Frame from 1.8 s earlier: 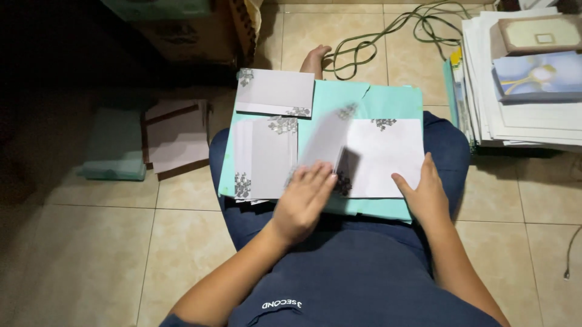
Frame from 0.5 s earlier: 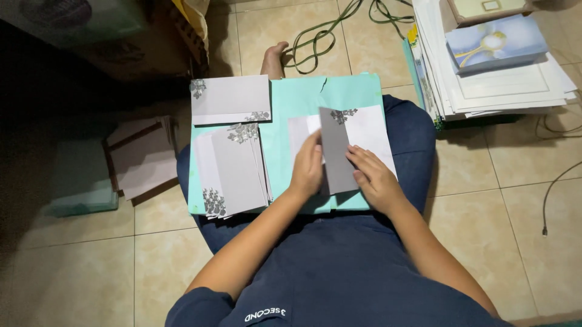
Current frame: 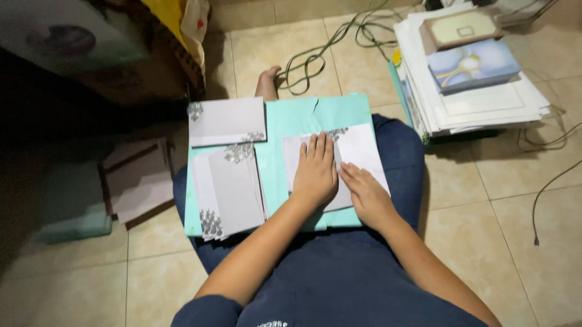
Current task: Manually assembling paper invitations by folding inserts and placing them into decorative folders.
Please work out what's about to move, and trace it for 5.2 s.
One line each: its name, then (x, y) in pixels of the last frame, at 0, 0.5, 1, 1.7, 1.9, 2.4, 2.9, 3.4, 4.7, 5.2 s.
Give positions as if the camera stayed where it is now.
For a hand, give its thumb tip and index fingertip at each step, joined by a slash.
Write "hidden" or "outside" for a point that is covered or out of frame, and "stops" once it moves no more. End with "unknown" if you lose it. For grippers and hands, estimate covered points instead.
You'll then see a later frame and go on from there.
right hand: (352, 187)/(338, 170) (355, 186)/(342, 164) (349, 176)/(336, 154) (348, 181)/(336, 160) (348, 182)/(337, 162) (352, 196)/(344, 172) (344, 172)/(334, 150) (339, 156)/(331, 135) (347, 182)/(335, 162) (352, 188)/(343, 166)

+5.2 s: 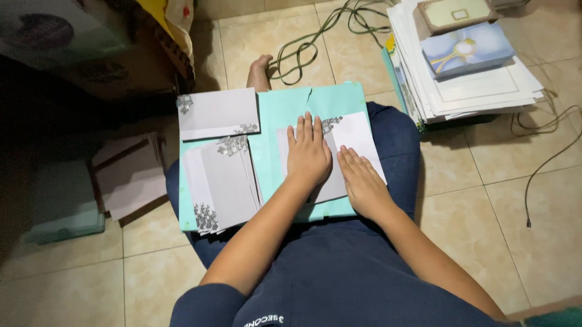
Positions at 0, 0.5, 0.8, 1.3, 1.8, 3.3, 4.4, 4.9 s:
left hand: (324, 141)/(317, 119) (331, 142)/(331, 122) (334, 151)/(334, 130) (327, 144)/(322, 120) (327, 144)/(321, 121) (328, 143)/(319, 120) (344, 187)/(335, 158) (348, 194)/(332, 158)
right hand: (347, 175)/(338, 153) (347, 171)/(339, 148) (346, 168)/(337, 146) (341, 157)/(332, 136) (350, 181)/(336, 160) (349, 168)/(335, 147) (348, 161)/(337, 139) (339, 144)/(328, 123)

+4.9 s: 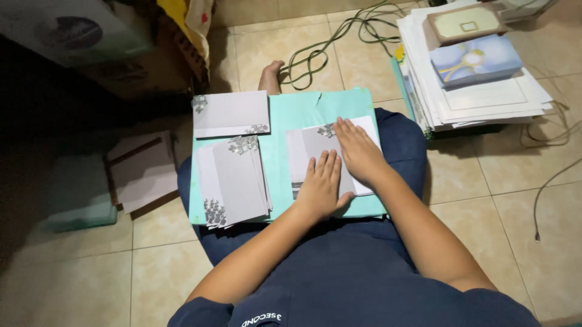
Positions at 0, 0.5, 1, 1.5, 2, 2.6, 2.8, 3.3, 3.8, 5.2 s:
grey floral invitation card: (317, 163) (316, 164) (233, 181) stops
grey floral invitation card: hidden (333, 160) (333, 160) (332, 155) (311, 163) (312, 163) (312, 163) (316, 162) (321, 166) (326, 167)
left hand: (353, 194)/(338, 158) (317, 199)/(335, 168) (273, 220)/(274, 188) (341, 172)/(341, 148) (321, 155)/(320, 133) (324, 151)/(324, 130) (327, 150)/(325, 129) (328, 146)/(324, 129) (329, 151)/(331, 133) (332, 151)/(335, 131)
right hand: (345, 144)/(335, 124) (360, 153)/(357, 138) (360, 170)/(388, 149) (360, 172)/(380, 147) (344, 171)/(334, 159) (345, 157)/(336, 135) (352, 180)/(341, 157) (348, 165)/(339, 144) (341, 145)/(333, 126) (347, 151)/(337, 130)

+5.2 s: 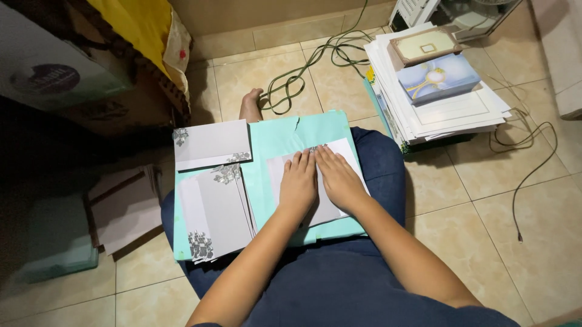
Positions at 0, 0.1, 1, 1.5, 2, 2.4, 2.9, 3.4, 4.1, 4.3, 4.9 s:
left hand: (312, 173)/(313, 153) (314, 172)/(316, 150) (317, 168)/(305, 149) (316, 168)/(306, 148) (316, 169)/(308, 148) (317, 169)/(308, 148) (318, 171)/(310, 149) (318, 172)/(310, 151) (320, 191)/(312, 168) (328, 207)/(331, 189) (309, 223)/(326, 200)
right hand: (326, 172)/(315, 152) (332, 184)/(321, 163) (339, 191)/(320, 171) (337, 188)/(324, 167) (330, 177)/(320, 157) (330, 174)/(319, 155) (333, 180)/(320, 161) (340, 195)/(327, 175) (331, 183)/(318, 164) (323, 167)/(312, 151) (323, 155)/(316, 141)

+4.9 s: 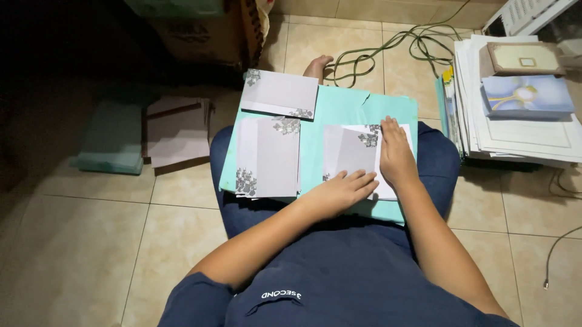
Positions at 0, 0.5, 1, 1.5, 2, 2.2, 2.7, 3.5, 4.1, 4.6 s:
grey floral invitation card: (350, 163) (264, 157) stops
grey floral invitation card: hidden (366, 164) (364, 162) (362, 166) (345, 162) stops
left hand: (350, 198)/(377, 180) (271, 199)/(289, 178) (372, 177)/(375, 153) (371, 174)/(374, 152) (362, 163)/(369, 141) (361, 159)/(365, 135) (365, 150)/(367, 127) (363, 149)/(362, 126) (374, 171)/(379, 148) (370, 160)/(373, 136)
right hand: (385, 137)/(382, 121) (383, 172)/(410, 160) (384, 175)/(409, 162) (406, 161)/(382, 153) (374, 173)/(369, 157) (379, 188)/(370, 165) (379, 186)/(373, 162) (377, 173)/(370, 150) (380, 183)/(377, 160) (380, 178)/(376, 154)

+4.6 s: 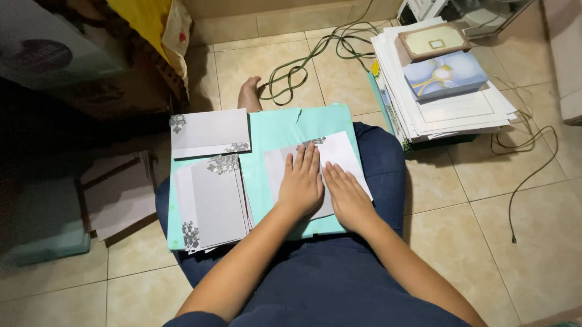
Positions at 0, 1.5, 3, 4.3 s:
grey floral invitation card: (299, 183) (300, 185) (298, 194) (207, 203)
left hand: (319, 176)/(316, 151) (314, 176)/(308, 152) (317, 236)/(329, 197) (319, 200)/(317, 174)
right hand: (334, 190)/(323, 168) (335, 193)/(319, 171) (322, 157)/(321, 138) (335, 180)/(355, 160)

